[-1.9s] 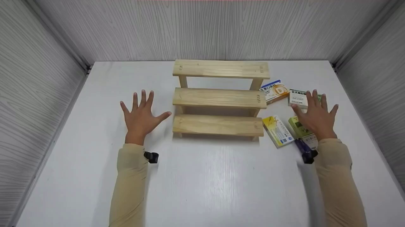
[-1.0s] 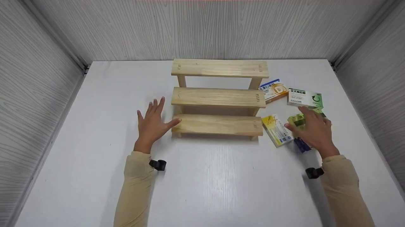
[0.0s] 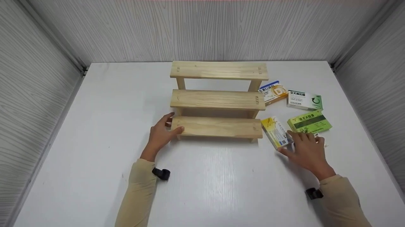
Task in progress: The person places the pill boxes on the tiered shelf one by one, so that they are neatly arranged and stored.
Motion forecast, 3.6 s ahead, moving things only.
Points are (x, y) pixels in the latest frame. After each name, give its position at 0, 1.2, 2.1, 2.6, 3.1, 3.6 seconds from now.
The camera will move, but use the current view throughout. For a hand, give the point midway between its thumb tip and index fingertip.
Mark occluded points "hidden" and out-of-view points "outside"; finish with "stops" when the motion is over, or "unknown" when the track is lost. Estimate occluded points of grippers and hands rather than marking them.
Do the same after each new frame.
yellow and white pill box: (277, 132) (276, 131) (307, 101) (277, 81) (239, 72) (225, 67)
right hand: (281, 137) (279, 136) (314, 107) (284, 85) (248, 75) (233, 69)

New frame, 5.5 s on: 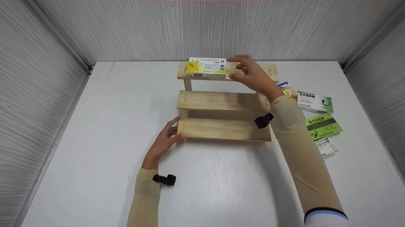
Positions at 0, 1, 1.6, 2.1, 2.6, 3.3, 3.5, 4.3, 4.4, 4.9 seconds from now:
right hand: (226, 66) (304, 82) (333, 107) (330, 120) (329, 122) (328, 127) (327, 126) (325, 128) stops

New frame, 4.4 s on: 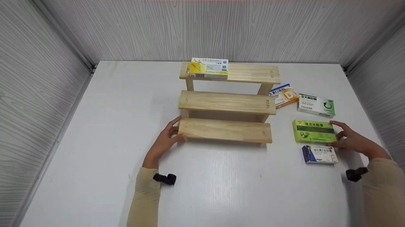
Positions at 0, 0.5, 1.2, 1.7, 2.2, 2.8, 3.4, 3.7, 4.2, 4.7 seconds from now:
lime green pill box: (315, 132) (314, 132) (320, 122) (319, 100) (299, 81) (271, 74) (258, 71) stops
right hand: (326, 130) (323, 131) (331, 123) (331, 103) (311, 84) (282, 73) (269, 67) (269, 67) (268, 70) (296, 79)

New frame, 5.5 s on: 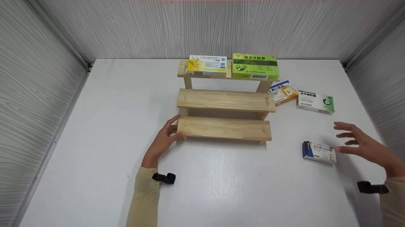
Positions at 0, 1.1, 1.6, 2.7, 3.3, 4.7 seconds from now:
small blue and white pill box: (319, 152) (318, 152) (321, 144) (271, 110) (242, 101) (200, 96)
right hand: (330, 132) (325, 152) (329, 144) (280, 108) (252, 100) (208, 93)

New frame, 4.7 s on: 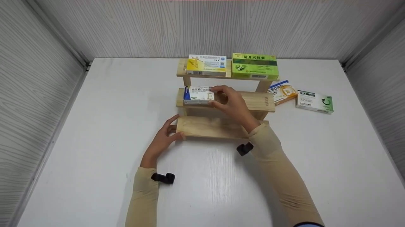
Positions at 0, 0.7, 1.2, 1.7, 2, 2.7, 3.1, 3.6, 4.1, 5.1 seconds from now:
white and green pill box: (315, 102) (315, 102) (315, 102) (315, 102) (315, 102) (315, 102) (315, 102) (314, 101) (314, 106) (314, 113)
right hand: (207, 93) (207, 94) (230, 91) (287, 75) (309, 69) (315, 83) (315, 92) (312, 101) (315, 107) (313, 115)

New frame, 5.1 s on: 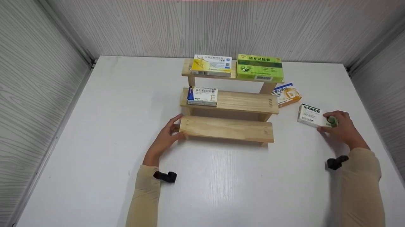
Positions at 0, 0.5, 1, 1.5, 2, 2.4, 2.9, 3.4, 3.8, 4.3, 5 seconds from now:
white and green pill box: (318, 117) (322, 114) (320, 108) (300, 108) (269, 102) (254, 101) (249, 100) stops
right hand: (316, 118) (323, 116) (322, 112) (301, 110) (271, 103) (256, 103) (251, 101) (259, 98) (285, 88) (289, 91) (283, 97)

